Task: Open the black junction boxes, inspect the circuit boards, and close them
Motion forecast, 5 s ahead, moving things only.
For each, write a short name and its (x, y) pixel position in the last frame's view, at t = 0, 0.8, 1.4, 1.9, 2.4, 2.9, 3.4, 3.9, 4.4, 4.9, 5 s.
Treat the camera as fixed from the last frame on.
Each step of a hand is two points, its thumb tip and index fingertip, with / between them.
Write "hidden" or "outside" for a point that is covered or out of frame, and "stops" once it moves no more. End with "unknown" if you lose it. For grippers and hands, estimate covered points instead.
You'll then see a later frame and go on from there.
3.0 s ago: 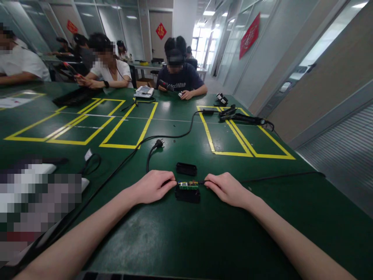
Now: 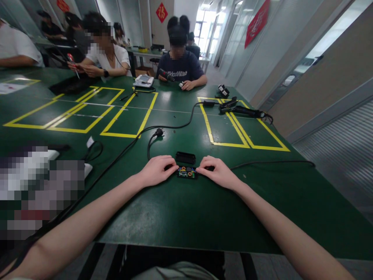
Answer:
black junction box lid: (186, 158) (186, 158) (189, 161) (188, 162) (188, 163) (188, 164) (188, 169) stops
left hand: (178, 167)/(173, 172) (180, 172)/(179, 158) (180, 180)/(183, 160) (179, 180)/(184, 157) (179, 180)/(186, 156) (179, 180)/(185, 163) (179, 180)/(182, 170) (180, 178)/(182, 171) (180, 176)/(186, 167) (184, 176)/(183, 170) (184, 176)/(183, 170)
right hand: (194, 169)/(199, 176) (194, 168)/(197, 166) (196, 166)/(197, 159) (195, 168)/(196, 160) (195, 167)/(197, 160) (196, 170)/(197, 166) (197, 178)/(198, 172) (195, 181)/(195, 171) (194, 180)/(193, 171) (190, 176)/(189, 171) (190, 176)/(188, 170)

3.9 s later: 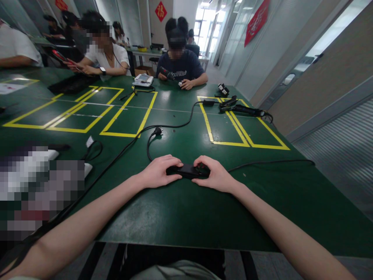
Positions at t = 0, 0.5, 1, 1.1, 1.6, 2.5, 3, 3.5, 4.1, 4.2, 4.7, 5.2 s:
black junction box base: (188, 176) (187, 175) (187, 172) (187, 172) (189, 174) (190, 171) (188, 172) (188, 171) (213, 149) (234, 139) (255, 144) (262, 146)
black junction box lid: (188, 170) (187, 171) (187, 168) (187, 168) (189, 170) (190, 168) (188, 168) (188, 167) (214, 146) (234, 136) (255, 141) (262, 143)
left hand: (180, 177)/(181, 170) (180, 175)/(186, 166) (184, 175)/(183, 169) (184, 175)/(182, 169) (187, 175)/(187, 167) (186, 173)/(191, 158) (187, 174)/(184, 166) (186, 174)/(184, 167) (184, 172)/(190, 156) (184, 174)/(192, 162) (183, 175)/(191, 168) (184, 176)/(191, 170)
right hand: (195, 179)/(195, 170) (193, 179)/(192, 170) (190, 175)/(189, 170) (190, 175)/(188, 169) (190, 177)/(187, 167) (192, 175)/(192, 165) (193, 174)/(189, 162) (193, 174)/(189, 166) (219, 146)/(214, 147) (240, 136)/(234, 143) (262, 142)/(261, 148) (269, 144)/(267, 143)

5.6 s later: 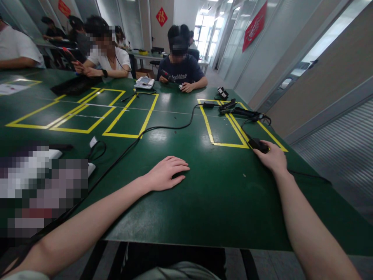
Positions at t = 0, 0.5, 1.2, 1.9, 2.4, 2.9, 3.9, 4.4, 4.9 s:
black junction box base: (259, 147) (258, 149) (256, 147) (255, 147) (254, 147) (236, 157) (186, 184) stops
black junction box lid: (259, 144) (265, 144) (267, 147) (264, 145) (267, 145) (246, 150) (191, 163) (188, 165) (187, 162)
green circuit board with black power cord: hidden (257, 146) (256, 144) (256, 144) (264, 145) (244, 154) (188, 179) (187, 176) (187, 172)
left hand: (185, 177)/(191, 172) (184, 177)/(189, 174) (184, 177)/(189, 176) (184, 177)/(188, 176) (184, 177)/(188, 177) (185, 177)/(189, 176) (186, 197)/(189, 168) (187, 182)/(184, 174) (179, 170)/(183, 169)
right hand: (252, 149)/(257, 143) (271, 145)/(272, 146) (257, 146)/(259, 145) (255, 148)/(258, 143) (261, 148)/(264, 143) unknown

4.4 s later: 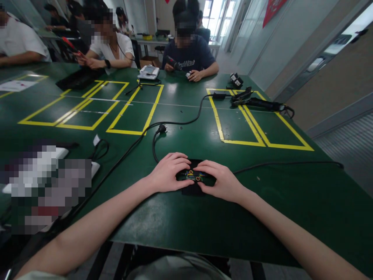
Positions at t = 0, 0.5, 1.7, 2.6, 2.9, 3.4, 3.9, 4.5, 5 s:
black junction box base: (192, 191) (192, 191) (192, 191) (192, 191) (193, 174) (193, 175) (192, 176) stops
left hand: (193, 182)/(190, 173) (185, 170)/(189, 168) (179, 167)/(177, 168) (179, 170)/(172, 175) (177, 172)/(172, 175) (179, 171)/(176, 174) (178, 170)/(176, 175) (179, 168)/(182, 168) (186, 184)/(188, 167)
right hand: (200, 182)/(192, 173) (203, 178)/(193, 169) (206, 170)/(206, 171) (204, 173)/(204, 179) (203, 175)/(202, 177) (205, 171)/(204, 179) (203, 171)/(204, 179) (203, 171)/(203, 171) (203, 169)/(197, 160)

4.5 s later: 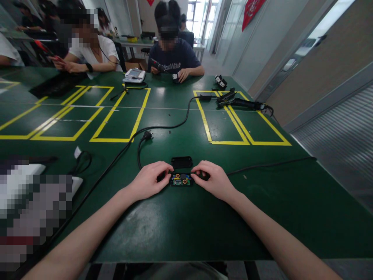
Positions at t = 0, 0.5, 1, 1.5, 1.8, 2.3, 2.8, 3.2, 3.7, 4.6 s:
black junction box lid: (182, 162) (182, 165) (183, 168) (184, 169) (184, 169) (184, 170) (183, 177) stops
left hand: (169, 174)/(173, 174) (177, 190)/(179, 172) (176, 189)/(177, 174) (175, 191)/(177, 175) (174, 189)/(176, 175) (174, 189)/(174, 179) (174, 189)/(168, 185) (174, 188)/(167, 182) (178, 183)/(180, 173) (182, 186)/(183, 173)
right hand: (194, 175)/(193, 175) (193, 173)/(187, 165) (194, 173)/(188, 165) (194, 171)/(189, 164) (192, 172)/(188, 165) (192, 174)/(188, 170) (191, 184)/(192, 179) (190, 190)/(188, 183) (190, 185)/(183, 176) (188, 185)/(180, 174)

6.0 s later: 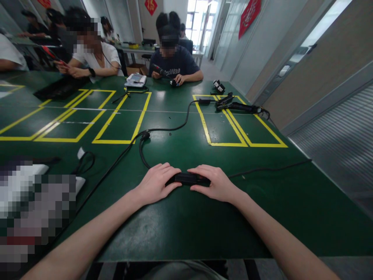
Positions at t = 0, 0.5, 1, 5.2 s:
black junction box base: (185, 181) (184, 182) (185, 183) (266, 148)
black junction box lid: (185, 177) (184, 179) (185, 179) (270, 143)
right hand: (190, 186)/(187, 178) (191, 184)/(186, 177) (187, 185)/(185, 178) (262, 150)/(266, 149)

